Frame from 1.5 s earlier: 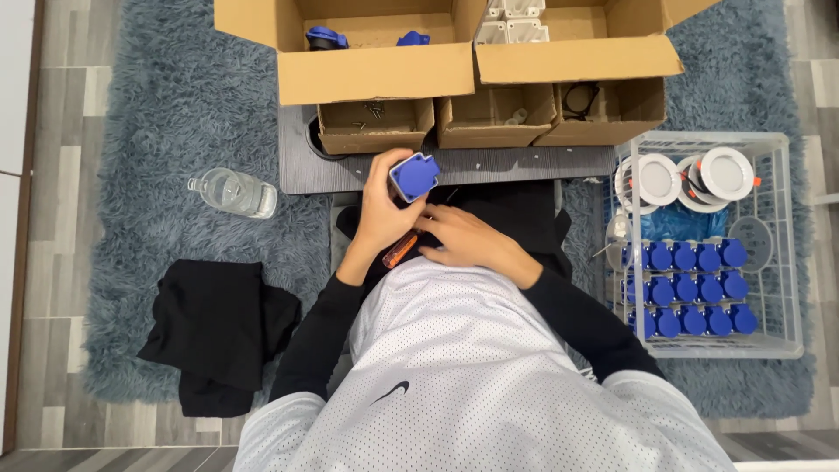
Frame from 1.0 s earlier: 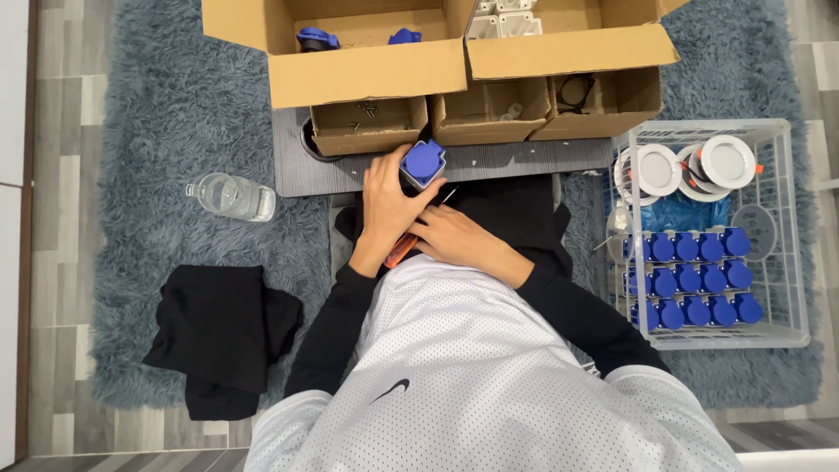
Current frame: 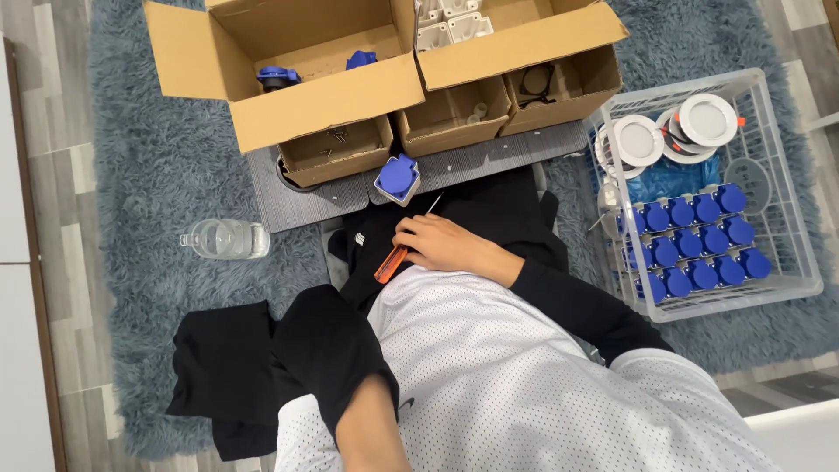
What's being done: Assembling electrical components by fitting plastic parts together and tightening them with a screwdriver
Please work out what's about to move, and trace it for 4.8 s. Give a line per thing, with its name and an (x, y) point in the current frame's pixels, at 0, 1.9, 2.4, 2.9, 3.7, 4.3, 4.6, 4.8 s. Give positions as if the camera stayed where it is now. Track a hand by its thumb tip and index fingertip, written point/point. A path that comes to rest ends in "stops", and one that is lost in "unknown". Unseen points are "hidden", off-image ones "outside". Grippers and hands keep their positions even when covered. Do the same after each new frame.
orange-handled screwdriver: (400, 250) (401, 110) (415, 106) (469, 71) (475, 77) (476, 92) (461, 107) (450, 105)
small dark screw: hidden hidden hidden (345, 127) (345, 131) (385, 160) (412, 173) (410, 167)
left hand: (185, 277)/(118, 265) (403, 447)/outside (353, 166)/(319, 136) (352, 139)/(340, 109) (351, 138)/(344, 124) (390, 166)/(388, 149) (416, 199)/(406, 163) (418, 206)/(408, 167)
right hand: (407, 257)/(399, 245) (400, 119)/(406, 84) (414, 109)/(418, 65) (493, 53)/(535, 9) (507, 58)/(551, 19) (487, 87)/(534, 6) (470, 91)/(496, 30) (456, 93)/(467, 54)

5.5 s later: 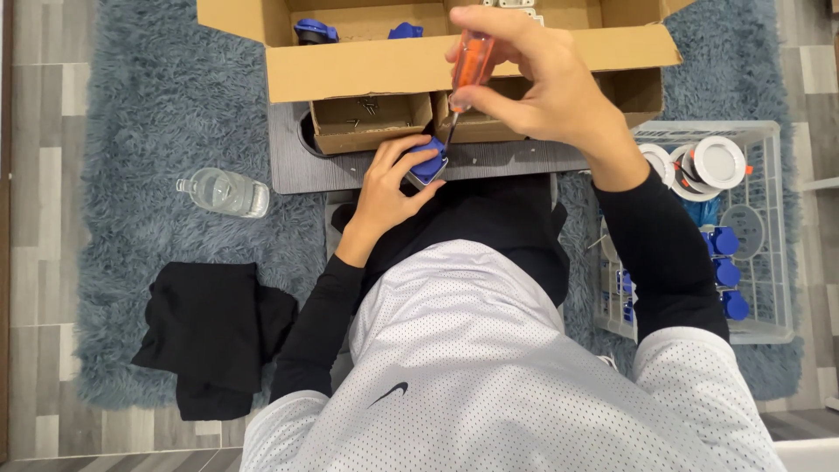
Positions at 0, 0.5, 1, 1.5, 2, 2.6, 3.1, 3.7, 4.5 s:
orange-handled screwdriver: (465, 85) (461, 91) (465, 84) (460, 98) (457, 95) (458, 86) (461, 93) (459, 93) (460, 101)
right hand: (457, 99)/(458, 18) (469, 97)/(440, 27) (433, 95)/(441, 27) (471, 112)/(433, 32) (432, 99)/(426, 32) (433, 95)/(433, 28) (474, 105)/(430, 27) (465, 105)/(427, 24) (472, 108)/(430, 29)

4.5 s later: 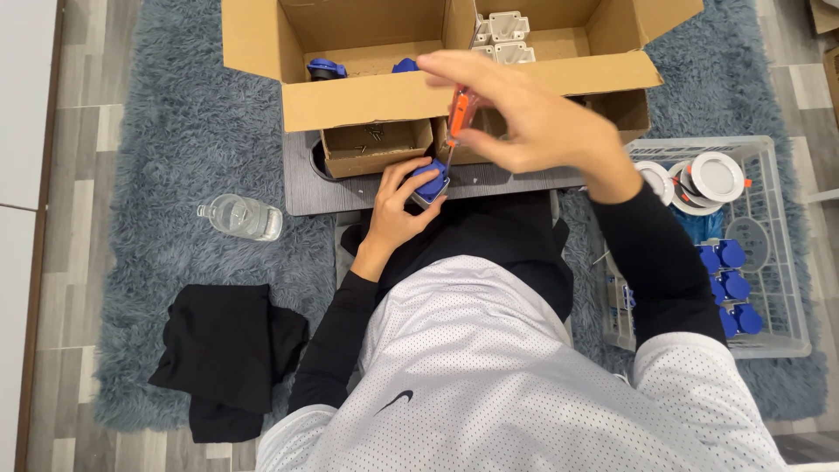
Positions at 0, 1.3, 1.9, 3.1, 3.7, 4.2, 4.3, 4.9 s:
orange-handled screwdriver: (456, 125) (467, 100) (441, 122) (499, 97) (505, 104) (505, 119) (506, 122) (532, 130)
small dark screw: hidden hidden hidden (390, 126) (388, 134) (383, 142) (384, 145) (411, 175)
left hand: (441, 198)/(438, 172) (439, 206)/(438, 167) (449, 199)/(430, 164) (382, 140)/(383, 129) (364, 145)/(370, 132) (377, 155)/(369, 149) (377, 156)/(369, 149) (412, 185)/(403, 174)
right hand: (468, 131)/(427, 63) (473, 97)/(500, 47) (436, 126)/(446, 86) (530, 84)/(566, 51) (546, 89)/(579, 60) (554, 109)/(583, 82) (556, 114)/(584, 87) (556, 121)/(621, 63)

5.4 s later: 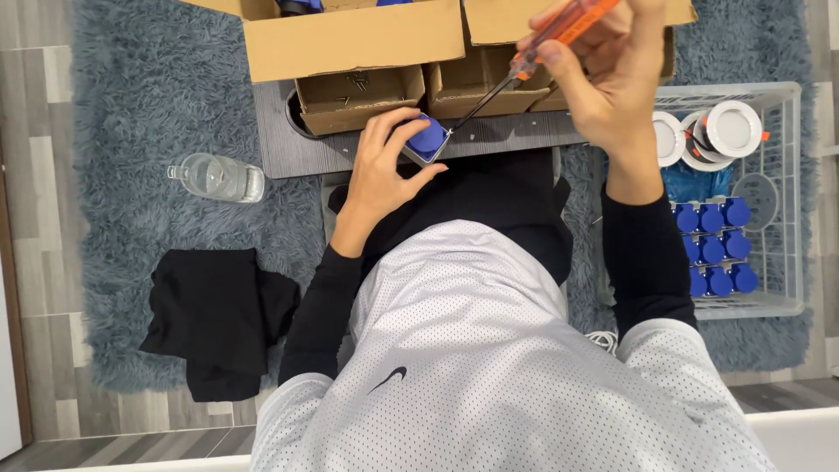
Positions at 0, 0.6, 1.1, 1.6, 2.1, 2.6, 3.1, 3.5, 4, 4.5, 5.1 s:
orange-handled screwdriver: (530, 59) (468, 66) (476, 60) (467, 62) (466, 75) (471, 65) (463, 73) (472, 65) (464, 69) (465, 82) (466, 81)
right hand: (541, 47)/outside (476, 74)/outside (439, 75)/outside (454, 74)/outside (486, 79)/outside (431, 67)/(444, 2) (463, 90)/outside (435, 68)/outside (456, 84)/outside (480, 91)/(432, 15) (429, 80)/(444, 16)

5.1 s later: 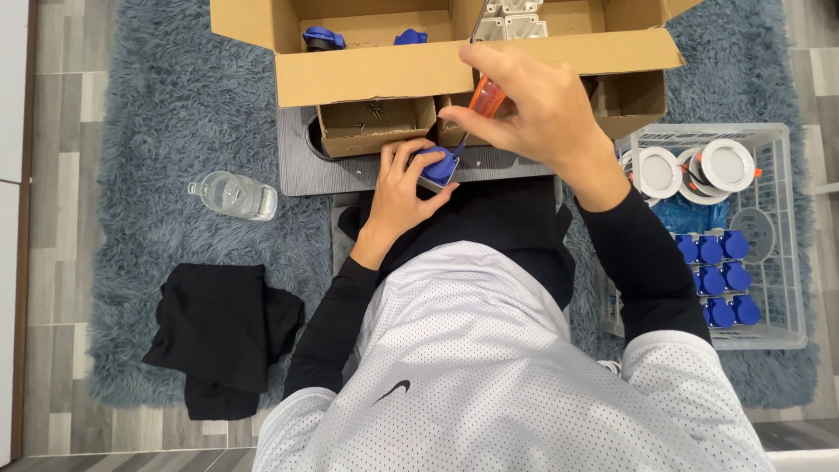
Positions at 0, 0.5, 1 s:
right hand: (446, 106)/(464, 50) (479, 128)/(462, 62) (484, 126)/(459, 56)

